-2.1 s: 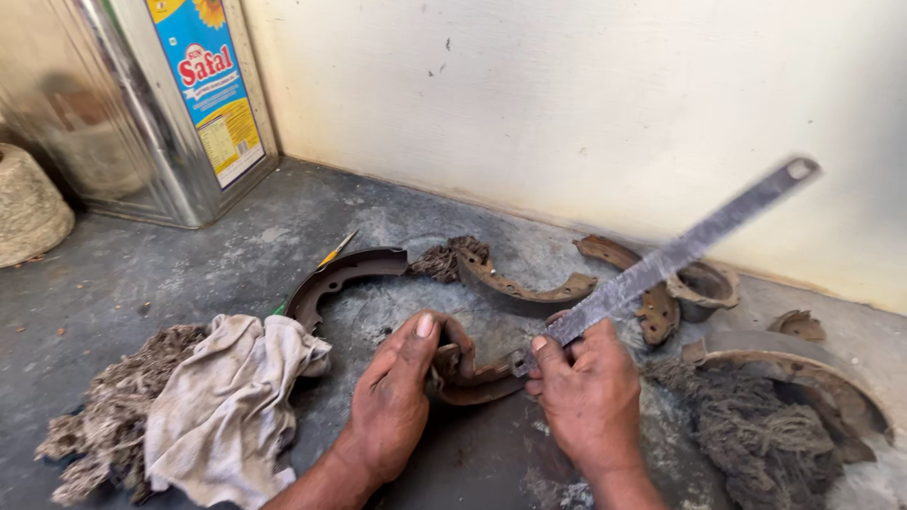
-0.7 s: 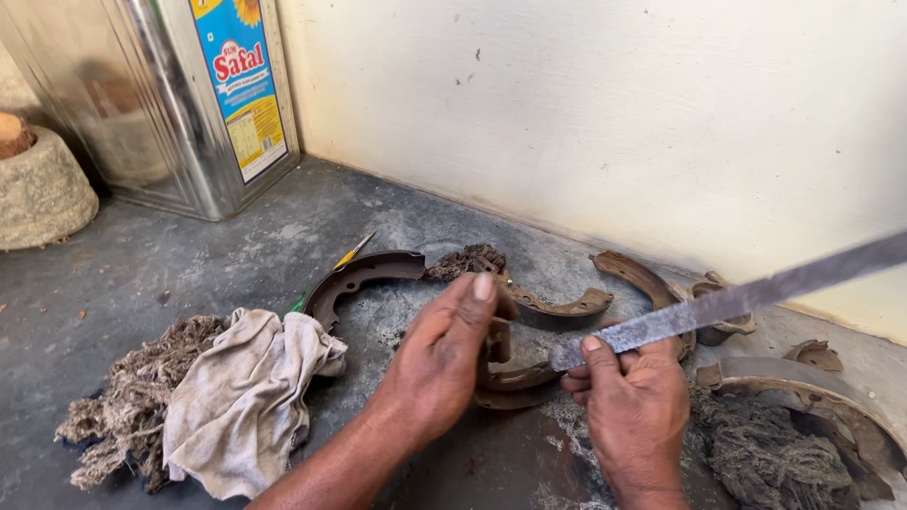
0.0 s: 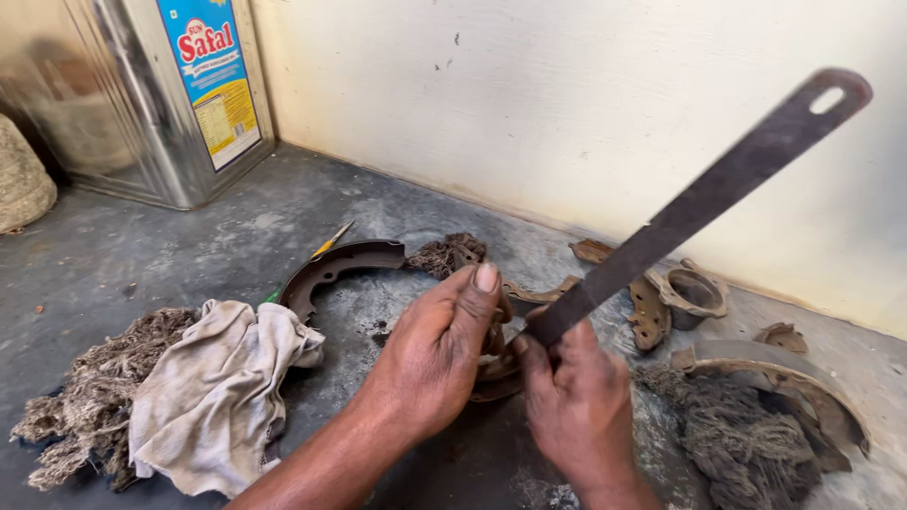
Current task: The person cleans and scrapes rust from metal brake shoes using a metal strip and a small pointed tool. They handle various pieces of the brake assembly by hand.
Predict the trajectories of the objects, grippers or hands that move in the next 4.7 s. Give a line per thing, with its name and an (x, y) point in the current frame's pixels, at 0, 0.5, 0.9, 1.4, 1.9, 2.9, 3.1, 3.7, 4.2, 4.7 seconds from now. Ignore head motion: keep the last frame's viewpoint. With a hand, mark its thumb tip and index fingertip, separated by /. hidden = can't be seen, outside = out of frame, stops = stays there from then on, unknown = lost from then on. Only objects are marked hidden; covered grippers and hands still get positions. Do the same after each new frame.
flat metal hacksaw blade: (663, 234) (681, 250) (702, 256) (735, 279) (738, 275) (692, 265) (684, 279) (722, 274) (662, 254) (684, 259)
left hand: (485, 274)/(495, 329) (493, 271)/(498, 331) (496, 275)/(496, 332) (484, 279)/(491, 334) (478, 285)/(476, 335) (464, 290)/(474, 340) (462, 289)/(473, 339) (465, 289)/(472, 341) (466, 292)/(477, 346) (483, 305)/(484, 355)
right hand: (536, 334)/(547, 311) (561, 325)/(569, 318) (564, 327)/(573, 321) (576, 332)/(589, 325) (586, 328)/(593, 319) (553, 337)/(562, 327) (555, 335)/(565, 327) (578, 329)/(587, 327) (549, 337)/(560, 326) (561, 330)/(571, 328)

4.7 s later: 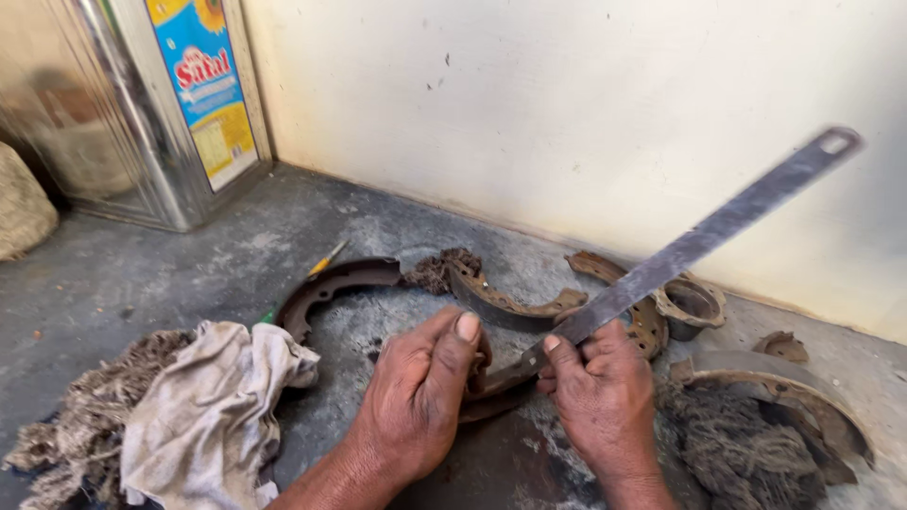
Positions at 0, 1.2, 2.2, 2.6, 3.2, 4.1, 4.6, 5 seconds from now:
flat metal hacksaw blade: (669, 264) (691, 286) (668, 270) (655, 265) (662, 255) (656, 264) (749, 295) (666, 266)
left hand: (467, 316)/(471, 366) (452, 303)/(469, 356) (454, 304)/(467, 352) (457, 304)/(466, 356) (459, 302)/(463, 346) (456, 304)/(465, 350) (460, 299)/(468, 360) (457, 296)/(461, 350)
right hand: (550, 338)/(560, 336) (549, 337)/(557, 332) (537, 343)/(544, 338) (541, 342)/(549, 343) (536, 342)/(545, 331) (531, 350)/(538, 342) (610, 338)/(620, 333) (543, 351)/(548, 339)

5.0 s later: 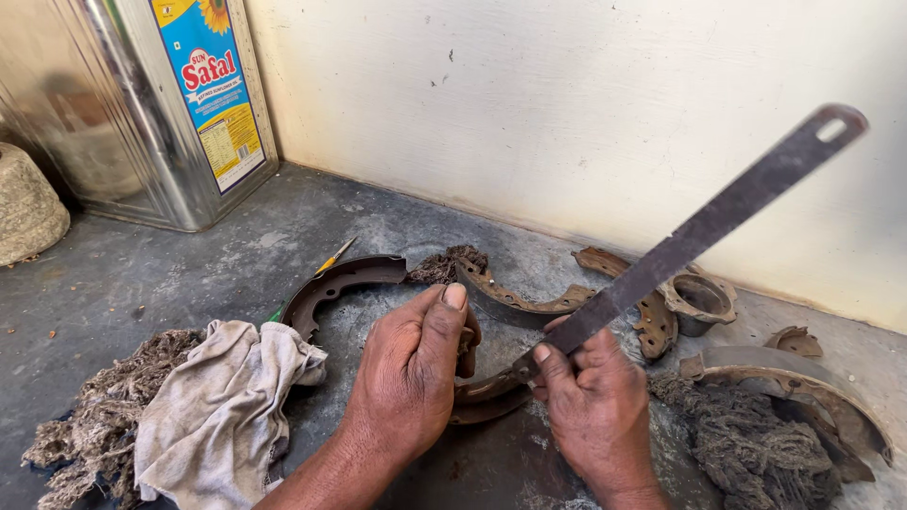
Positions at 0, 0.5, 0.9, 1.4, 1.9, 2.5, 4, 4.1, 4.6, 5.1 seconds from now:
flat metal hacksaw blade: (669, 256) (641, 251) (709, 262) (681, 312) (684, 317) (690, 305) (655, 294) (660, 285) (675, 281) (669, 289)
rusty curved brake shoe: (472, 399) (475, 399) (469, 398) (452, 400) (455, 402) (446, 403) (465, 398) stops
left hand: (456, 290)/(461, 345) (457, 290)/(461, 342) (450, 296)/(454, 343) (415, 314)/(441, 353) (419, 316)/(442, 354) (408, 317)/(437, 354) (429, 330)/(454, 367) stops
right hand: (545, 345)/(550, 333) (535, 341)/(548, 326) (569, 334)/(582, 324) (570, 340)/(578, 339) (570, 341)/(582, 352) (569, 339)/(582, 350) (543, 351)/(554, 356) (557, 348)/(570, 350) (563, 348)/(574, 352) (563, 351)/(578, 356)

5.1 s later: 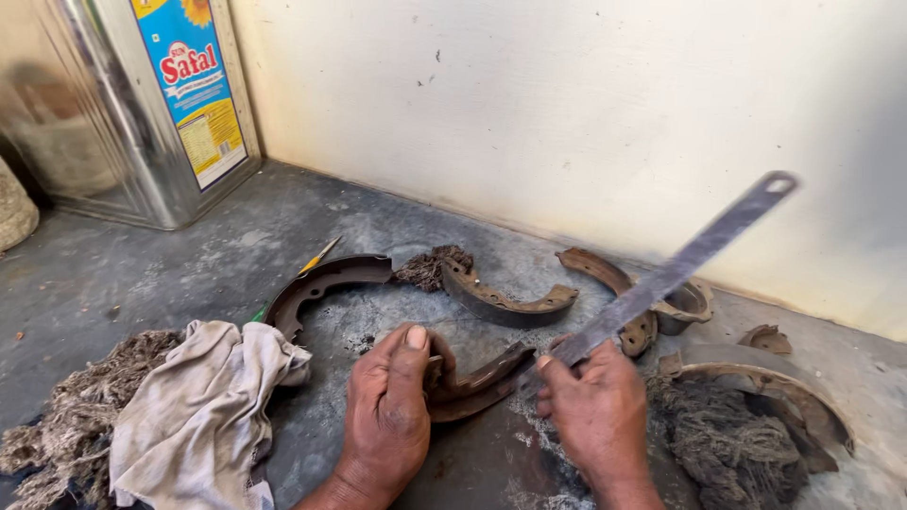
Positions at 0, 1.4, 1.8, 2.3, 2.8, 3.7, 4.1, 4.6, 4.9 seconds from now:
flat metal hacksaw blade: (652, 289) (640, 287) (635, 292) (622, 291) (633, 283) (624, 289) (605, 291) (623, 290) (662, 280)
right hand: (550, 350)/(564, 355) (547, 347)/(557, 348) (537, 352)/(546, 348) (537, 357)/(548, 354) (538, 352)/(547, 353) (531, 358)/(543, 363) (520, 361)/(529, 364) (525, 359)/(537, 361) (540, 344)/(548, 352)

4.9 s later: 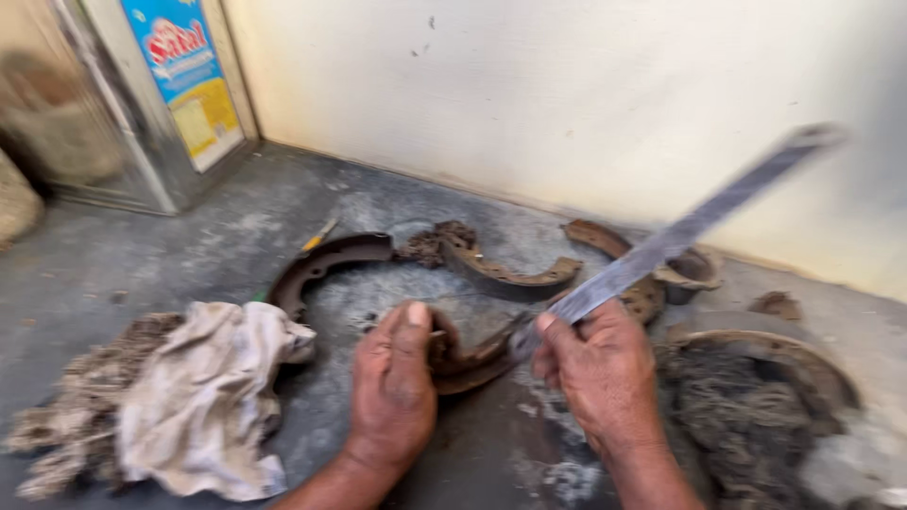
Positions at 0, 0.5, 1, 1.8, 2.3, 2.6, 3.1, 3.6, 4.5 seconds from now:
flat metal hacksaw blade: (659, 249) (808, 279) (645, 373) (551, 329) (696, 452) (693, 462) (690, 467) (516, 368) (685, 486)
rusty curved brake shoe: (456, 375) (452, 373) (454, 373) (469, 369) stops
left hand: (417, 307)/(444, 343) (413, 308)/(445, 340) (413, 308)/(447, 343) (440, 322)/(462, 364) (454, 325)/(470, 368) (454, 325)/(468, 366) (458, 324)/(466, 363) (452, 323)/(466, 366) (454, 322)/(459, 364)
right hand: (536, 319)/(544, 326) (672, 292)/(665, 283) (682, 313)/(699, 243) (565, 347)/(554, 308) (549, 364)/(547, 328) (546, 375)/(540, 343) (540, 379)/(536, 344) (537, 387)/(527, 350) (520, 397)/(523, 366)

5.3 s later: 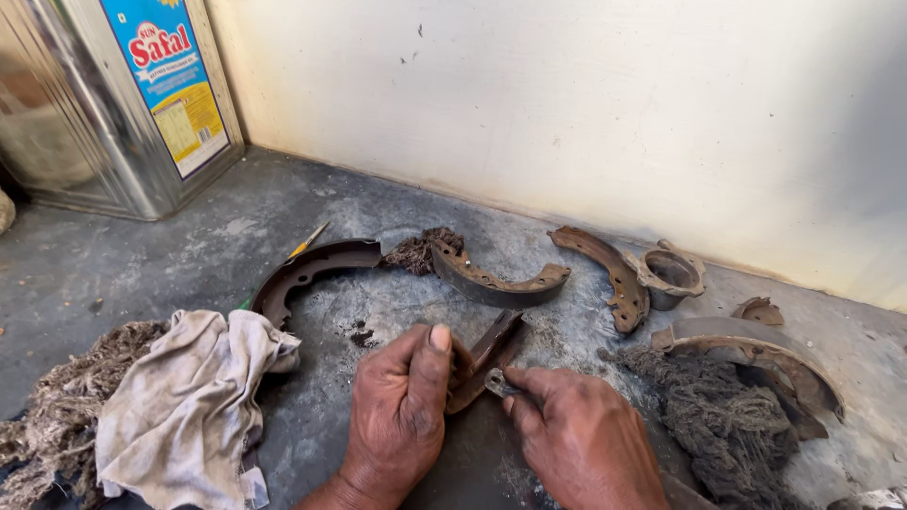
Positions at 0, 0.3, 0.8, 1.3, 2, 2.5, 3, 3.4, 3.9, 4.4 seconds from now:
flat metal hacksaw blade: (679, 493) (682, 478) (507, 379) (677, 493) (682, 480) (676, 479) (504, 375) (683, 477) (679, 482) (678, 488)
right hand: (509, 413)/(515, 384) (526, 394)/(528, 362) (520, 396)/(518, 365) (510, 410)/(514, 377) (528, 386)/(527, 361) (532, 389)/(529, 357) (521, 397)/(519, 368) (534, 386)/(535, 350) (524, 396)/(524, 359) (517, 404)/(519, 371)

